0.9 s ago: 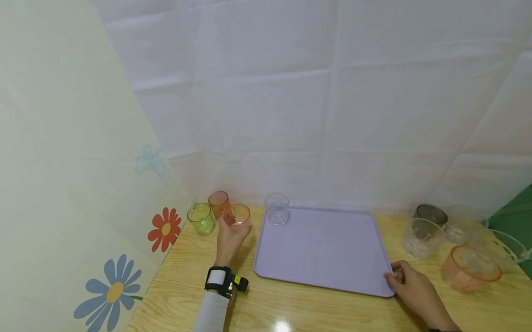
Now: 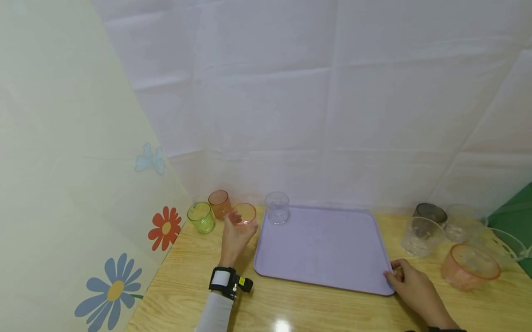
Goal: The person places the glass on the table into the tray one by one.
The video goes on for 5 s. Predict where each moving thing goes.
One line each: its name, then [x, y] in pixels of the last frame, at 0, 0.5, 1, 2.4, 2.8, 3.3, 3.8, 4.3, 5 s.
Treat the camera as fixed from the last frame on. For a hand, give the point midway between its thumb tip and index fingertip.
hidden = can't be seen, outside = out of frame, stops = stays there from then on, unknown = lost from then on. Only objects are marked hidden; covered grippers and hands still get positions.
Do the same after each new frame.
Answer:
pink transparent glass: [244, 218] [249, 218] [251, 217] [266, 221] [267, 223] [271, 225] stops
left hand: [257, 218] [262, 217] [265, 217] [280, 223] [281, 224] [284, 227] stops

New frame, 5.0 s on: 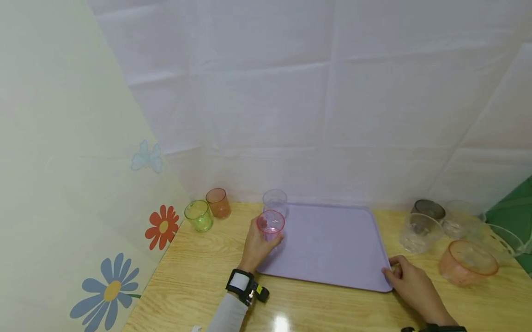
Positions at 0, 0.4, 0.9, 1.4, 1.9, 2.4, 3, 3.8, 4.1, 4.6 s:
left hand: [284, 227] [283, 226] [282, 227] [282, 227] [277, 225] [268, 219] [251, 216] [230, 214] [223, 215] [212, 216]

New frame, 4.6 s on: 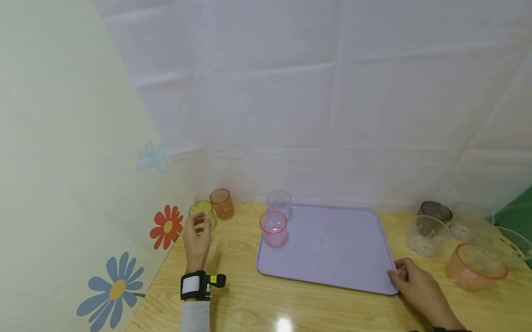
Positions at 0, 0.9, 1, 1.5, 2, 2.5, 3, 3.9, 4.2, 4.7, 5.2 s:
left hand: [216, 216] [206, 219] [207, 219] [205, 221] [206, 219] [206, 219] [207, 218] [214, 222] stops

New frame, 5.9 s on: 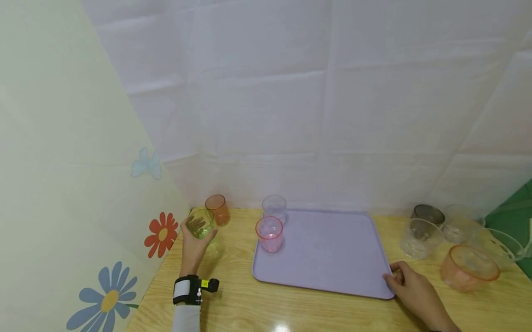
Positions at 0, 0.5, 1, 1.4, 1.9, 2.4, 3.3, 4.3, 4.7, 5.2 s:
green transparent glass: [201, 223] [206, 224] [213, 225] [217, 226] [226, 228] [236, 231] [242, 235] [252, 249] [256, 253] [258, 256]
left hand: [215, 223] [221, 224] [228, 225] [232, 226] [241, 229] [250, 233] [256, 237] [267, 251] [271, 254] [274, 257]

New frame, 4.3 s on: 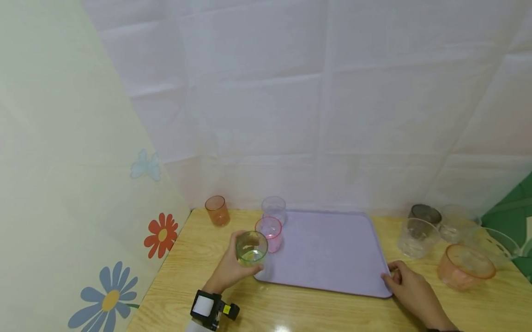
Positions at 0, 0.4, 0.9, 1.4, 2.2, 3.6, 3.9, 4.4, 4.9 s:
green transparent glass: [252, 249] [256, 253] [258, 255] [258, 256] [261, 258] stops
left hand: [267, 250] [271, 254] [273, 256] [273, 257] [277, 260] stops

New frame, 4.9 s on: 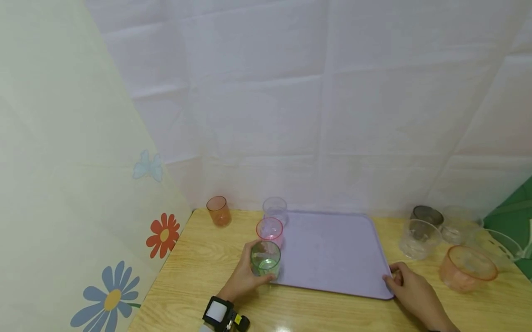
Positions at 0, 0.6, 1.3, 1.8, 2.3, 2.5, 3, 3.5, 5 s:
left hand: [280, 259] [273, 254] [256, 233] [244, 225] [235, 221] [232, 218] [229, 215] [225, 213] [228, 209]

